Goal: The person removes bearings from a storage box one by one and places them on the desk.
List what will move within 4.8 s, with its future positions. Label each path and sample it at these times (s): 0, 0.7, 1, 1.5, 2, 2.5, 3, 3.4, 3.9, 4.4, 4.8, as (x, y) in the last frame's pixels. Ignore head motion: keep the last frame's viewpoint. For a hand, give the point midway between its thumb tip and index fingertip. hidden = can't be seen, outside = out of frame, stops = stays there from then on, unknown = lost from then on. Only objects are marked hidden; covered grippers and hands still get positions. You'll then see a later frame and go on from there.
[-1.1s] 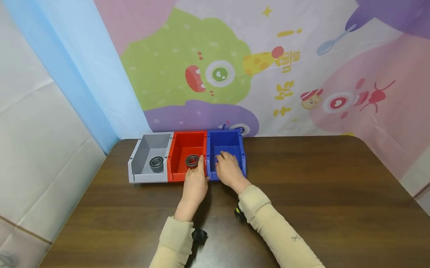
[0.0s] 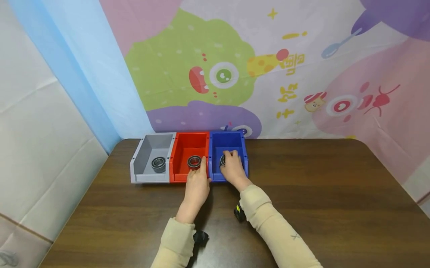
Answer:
black and silver ball bearing: (226, 159) (226, 161) (236, 164) (249, 173) (254, 179) (256, 182) (257, 186) (257, 188) stops
right hand: (220, 158) (219, 158) (227, 162) (241, 171) (245, 177) (247, 181) (248, 185) (250, 189) stops

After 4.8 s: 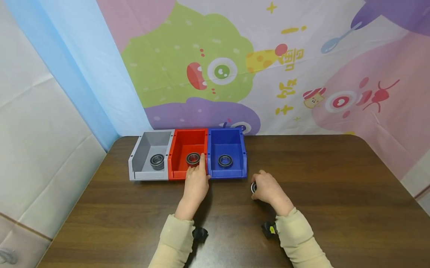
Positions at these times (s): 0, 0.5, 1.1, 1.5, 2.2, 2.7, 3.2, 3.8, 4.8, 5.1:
right hand: (249, 188) (248, 188) (248, 189) (248, 189) (237, 169) (219, 159) (219, 160) (219, 160) (217, 159) (217, 156)

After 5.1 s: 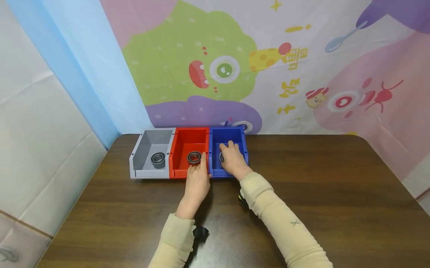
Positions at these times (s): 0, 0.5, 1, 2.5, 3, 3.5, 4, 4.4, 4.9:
black and silver ball bearing: (224, 157) (225, 158) (232, 167) (237, 192) hidden hidden hidden hidden hidden
left hand: (206, 163) (206, 162) (206, 162) (206, 163) (206, 162) (203, 162) (202, 164) (197, 155) (197, 154)
right hand: (218, 155) (217, 156) (225, 166) (231, 190) (220, 173) (209, 164) stops

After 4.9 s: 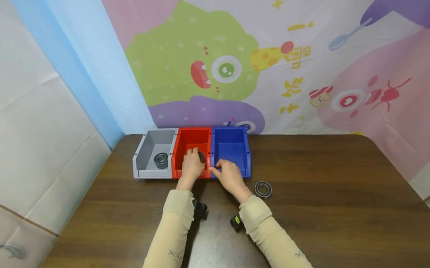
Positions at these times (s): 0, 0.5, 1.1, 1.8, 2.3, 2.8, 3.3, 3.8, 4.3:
black and silver ball bearing: (200, 157) (199, 157) (197, 155) (198, 170) (208, 195) (215, 196) stops
left hand: (200, 154) (198, 155) (197, 153) (201, 168) (210, 193) (215, 193) stops

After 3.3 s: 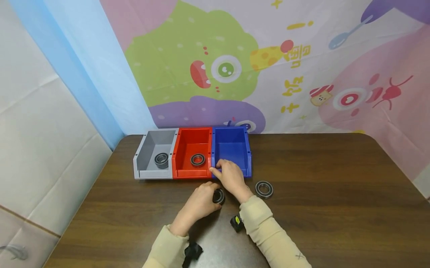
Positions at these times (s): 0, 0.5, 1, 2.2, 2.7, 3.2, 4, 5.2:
left hand: (218, 194) (218, 194) (218, 194) (202, 166) (200, 158) (202, 157) (200, 157) (198, 164)

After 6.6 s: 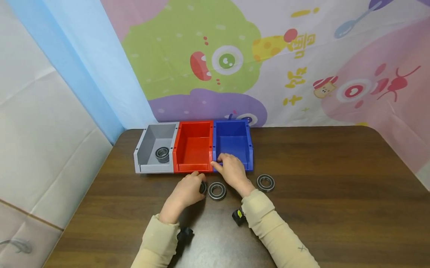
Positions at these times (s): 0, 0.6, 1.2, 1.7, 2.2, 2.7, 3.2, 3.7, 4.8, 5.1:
black and silver ball bearing: (162, 153) (162, 153) (162, 153) (162, 153) (165, 152) (165, 152) (164, 152) (162, 152) (175, 180) (180, 185)
left hand: (203, 187) (203, 185) (182, 162) (165, 149) (166, 149) (167, 150) (167, 150) (165, 150) (180, 178) (185, 183)

